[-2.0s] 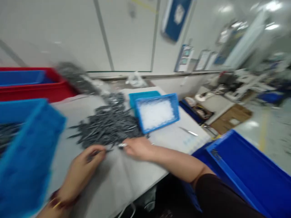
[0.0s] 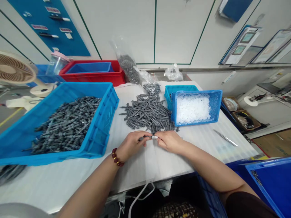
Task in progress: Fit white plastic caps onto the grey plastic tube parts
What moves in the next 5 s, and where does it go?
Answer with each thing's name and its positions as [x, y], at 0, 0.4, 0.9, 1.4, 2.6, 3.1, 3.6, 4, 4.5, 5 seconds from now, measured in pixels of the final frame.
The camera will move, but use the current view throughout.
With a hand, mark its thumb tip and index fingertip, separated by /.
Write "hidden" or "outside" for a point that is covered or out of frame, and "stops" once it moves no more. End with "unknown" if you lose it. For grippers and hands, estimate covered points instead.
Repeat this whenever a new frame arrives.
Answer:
thin metal rod tool: [155, 137] [155, 137] [157, 138] [156, 135] [210, 124] [205, 122] [209, 121] [175, 132] [170, 136] [170, 134]
handful of grey plastic tubes: [142, 139] [142, 139] [143, 140] [136, 130] [135, 129] hidden hidden hidden hidden hidden
left hand: [150, 137]/[152, 136] [150, 138]/[152, 137] [150, 139]/[153, 138] [146, 130]/[142, 130] [143, 127]/[140, 135] unknown
right hand: [157, 139]/[156, 140] [156, 140]/[156, 141] [154, 140]/[159, 140] [154, 137]/[155, 135] [224, 125]/[218, 124] [217, 123]/[215, 124] [220, 123]/[219, 125] [188, 126]/[185, 131] [175, 131]/[171, 135] [182, 125]/[174, 128]

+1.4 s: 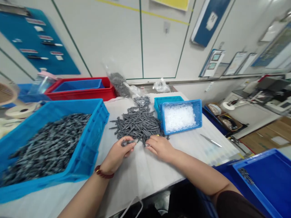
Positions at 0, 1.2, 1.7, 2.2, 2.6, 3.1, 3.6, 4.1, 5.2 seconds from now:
thin metal rod tool: [148, 145] [196, 129] [192, 128] [195, 127] [165, 141] [160, 145] [161, 143] [157, 151] [214, 121]
right hand: [146, 147]/[147, 146] [207, 129]/[203, 129] [202, 129]/[200, 129] [204, 128]/[203, 130] [176, 134]/[174, 139] [164, 140]/[162, 144] [169, 134]/[164, 137] [152, 151]/[150, 142] [230, 123]/[223, 126]

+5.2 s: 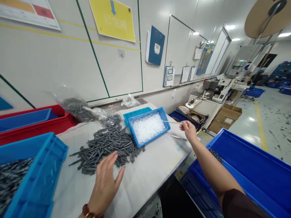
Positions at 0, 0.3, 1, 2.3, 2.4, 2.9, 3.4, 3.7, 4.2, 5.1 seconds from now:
thin metal rod tool: [173, 122] [171, 122] [172, 123] [144, 148] [139, 155] [136, 160] [136, 157] [135, 159] [130, 168] [172, 126]
left hand: [123, 167]/[118, 155] [123, 166]/[119, 153] [123, 167]/[120, 153] [125, 167]/[124, 159] [125, 167]/[124, 162] [128, 170]/[125, 172] [129, 170]/[127, 159] [125, 167]/[123, 173] [127, 173]/[129, 175] [123, 168]/[122, 156]
right hand: [182, 121]/[181, 124] [178, 119]/[176, 122] [179, 118]/[178, 122] [153, 139]/[153, 143] [148, 144]/[148, 149] [142, 148]/[143, 154] [142, 143]/[142, 150] [142, 147]/[142, 152] [126, 172]/[124, 167] [180, 124]/[179, 127]

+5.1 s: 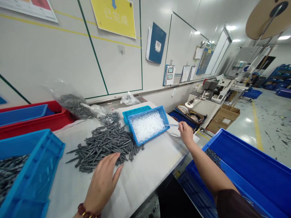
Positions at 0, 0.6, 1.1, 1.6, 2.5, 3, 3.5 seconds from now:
thin metal rod tool: [172, 125] [173, 126] [170, 126] [156, 135] [128, 166] [165, 129] [171, 128]
left hand: [122, 166]/[121, 154] [122, 167]/[122, 155] [123, 167]/[122, 154] [122, 165]/[123, 159] [127, 168]/[126, 172] [123, 166]/[121, 153] [122, 165]/[121, 152]
right hand: [179, 123]/[178, 126] [180, 121]/[180, 126] [178, 121]/[177, 125] [164, 130]/[163, 133] [128, 162]/[129, 166] [176, 127]/[173, 130] [179, 127]/[178, 130]

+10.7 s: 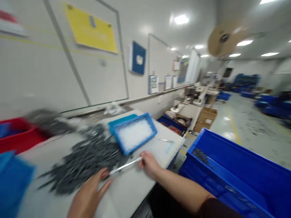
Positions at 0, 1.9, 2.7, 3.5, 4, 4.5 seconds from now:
thin metal rod tool: [127, 165] [119, 179] [150, 124] stops
left hand: [111, 176]/[109, 168] [117, 188]/[118, 179] [111, 177]/[109, 163] stops
right hand: [140, 154]/[139, 159] [120, 176]/[120, 177] [157, 121]/[156, 124] stops

